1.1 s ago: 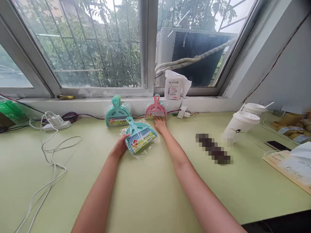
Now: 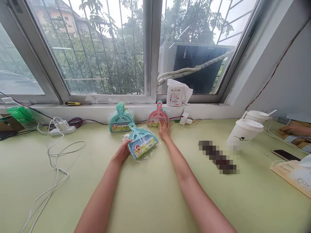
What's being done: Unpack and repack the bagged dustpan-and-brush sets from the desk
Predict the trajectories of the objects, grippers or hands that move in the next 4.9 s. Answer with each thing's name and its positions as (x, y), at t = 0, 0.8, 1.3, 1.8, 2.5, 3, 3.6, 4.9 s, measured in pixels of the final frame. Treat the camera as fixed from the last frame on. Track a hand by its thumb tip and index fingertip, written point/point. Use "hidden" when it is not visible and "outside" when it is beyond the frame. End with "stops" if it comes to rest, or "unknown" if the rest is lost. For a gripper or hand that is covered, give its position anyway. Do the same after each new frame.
light blue dustpan: (141, 142) (145, 140) (156, 149) (162, 149) (162, 154) (162, 157) stops
small light blue brush: (139, 139) (144, 139) (156, 150) (161, 149) (162, 154) (163, 157) (163, 158) (167, 156)
colorful paper label: (145, 147) (183, 183) outside outside outside stops
clear plastic bag: (142, 144) (153, 152) (169, 174) (121, 191) stops
left hand: (133, 139)/(133, 137) (139, 146)/(138, 140) (142, 150)/(144, 144) (101, 158)/(86, 159) unknown
right hand: (161, 127)/(159, 119) (157, 146)/(156, 149) (168, 153)/(171, 149) (173, 150)/(175, 147) (189, 141)/(194, 138) (168, 152)/(168, 154) (170, 152)/(166, 153) (168, 150)/(169, 150)

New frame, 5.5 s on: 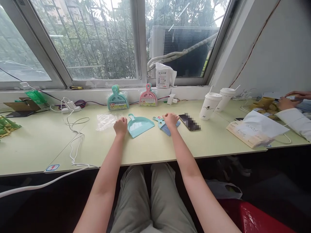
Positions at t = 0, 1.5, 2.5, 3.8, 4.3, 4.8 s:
light blue dustpan: (139, 126) (139, 126) (139, 126) (153, 126) stops
small light blue brush: (165, 126) (165, 125) (166, 125) (153, 125) stops
left hand: (125, 119)/(127, 122) (125, 119)/(128, 122) (130, 123)/(130, 125) (139, 126)/(145, 125) stops
right hand: (164, 116)/(164, 119) (162, 117)/(163, 119) (161, 122)/(163, 121) (146, 125)/(146, 124) (148, 124)/(148, 123) (149, 125)/(148, 123)

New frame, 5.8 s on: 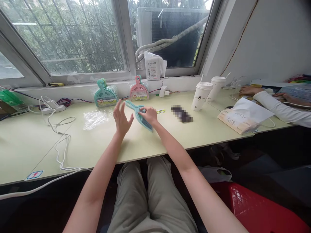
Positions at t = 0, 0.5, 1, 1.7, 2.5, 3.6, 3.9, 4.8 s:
light blue dustpan: (142, 117) (132, 114) (127, 115) (128, 113) (129, 111) (131, 111) stops
small light blue brush: (141, 115) (130, 112) (126, 114) (127, 112) (128, 110) (129, 110) stops
colorful paper label: (159, 111) (154, 112) (144, 119) (135, 115) (136, 113) stops
left hand: (133, 115)/(129, 104) (126, 114)/(125, 112) (126, 116)/(122, 113) (130, 115)/(126, 111) (131, 117)/(125, 109) (133, 118)/(124, 110) stops
right hand: (138, 112)/(140, 111) (152, 109)/(154, 106) (144, 119)/(144, 115) (132, 119)/(131, 112) (137, 112)/(139, 108) (138, 114)/(140, 112) stops

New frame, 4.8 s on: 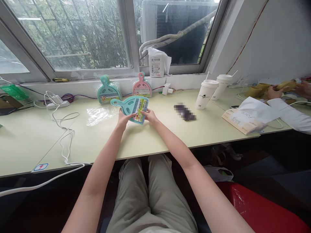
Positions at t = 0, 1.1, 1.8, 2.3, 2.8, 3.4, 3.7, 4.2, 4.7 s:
clear plastic bag: (100, 116) (100, 116) (100, 116) (100, 116) (104, 117) (107, 116) (107, 116) (106, 116) (111, 111)
left hand: (136, 114)/(127, 105) (138, 115)/(128, 105) (138, 115)/(127, 104) (112, 105)/(116, 105) (115, 117)/(112, 116) (116, 119)/(114, 114) (116, 119)/(115, 116) (112, 116)/(114, 113) (118, 113)/(120, 111)

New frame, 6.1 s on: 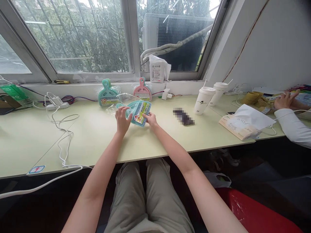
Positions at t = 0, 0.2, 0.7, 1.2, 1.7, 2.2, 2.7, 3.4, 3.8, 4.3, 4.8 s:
light blue dustpan: (138, 113) (138, 110) (141, 109) (140, 108) (140, 107) (140, 107) (142, 108) (140, 109) (140, 109) (140, 109) (133, 112)
small light blue brush: (136, 111) (137, 108) (140, 107) (139, 106) (138, 105) (138, 105) (140, 106) (138, 107) (139, 107) (138, 107) (132, 110)
clear plastic bag: (124, 106) (123, 102) (131, 103) (131, 100) (130, 102) (130, 101) (131, 101) (130, 104) (130, 104) (130, 104) (124, 111)
left hand: (131, 114)/(129, 109) (122, 109)/(104, 106) (139, 115)/(140, 113) (137, 114)/(137, 111) (140, 117)/(138, 112) (138, 116)/(135, 111) (139, 115)/(120, 106) (137, 115)/(138, 115) (137, 116)/(141, 116) (136, 117)/(140, 114) (133, 114)/(132, 108)

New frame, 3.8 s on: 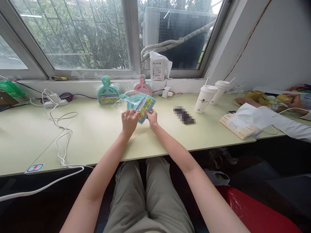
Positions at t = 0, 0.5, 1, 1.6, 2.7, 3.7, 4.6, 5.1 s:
light blue dustpan: (140, 107) (140, 107) (133, 110) (129, 113) (128, 114) (135, 106) (133, 105) (137, 104)
small light blue brush: (139, 105) (139, 105) (132, 108) (128, 112) (127, 114) (134, 104) (132, 103) (136, 102)
colorful paper label: (145, 109) (145, 109) (140, 111) (136, 113) (135, 115) (141, 108) (138, 108) (141, 107)
clear plastic bag: (131, 102) (130, 102) (124, 109) (123, 112) (123, 114) (129, 102) (130, 102) (134, 101)
left hand: (138, 114)/(141, 114) (136, 115)/(140, 112) (133, 112)/(132, 106) (134, 114)/(134, 105) (130, 111)/(129, 101) (112, 108)/(98, 104) (125, 106)/(132, 101) (119, 106)/(131, 101)
right hand: (143, 110)/(145, 109) (143, 110)/(145, 109) (137, 112)/(139, 111) (134, 114)/(136, 112) (133, 115)/(134, 114) (139, 108)/(142, 107) (137, 109)/(139, 108) (140, 108)/(142, 108)

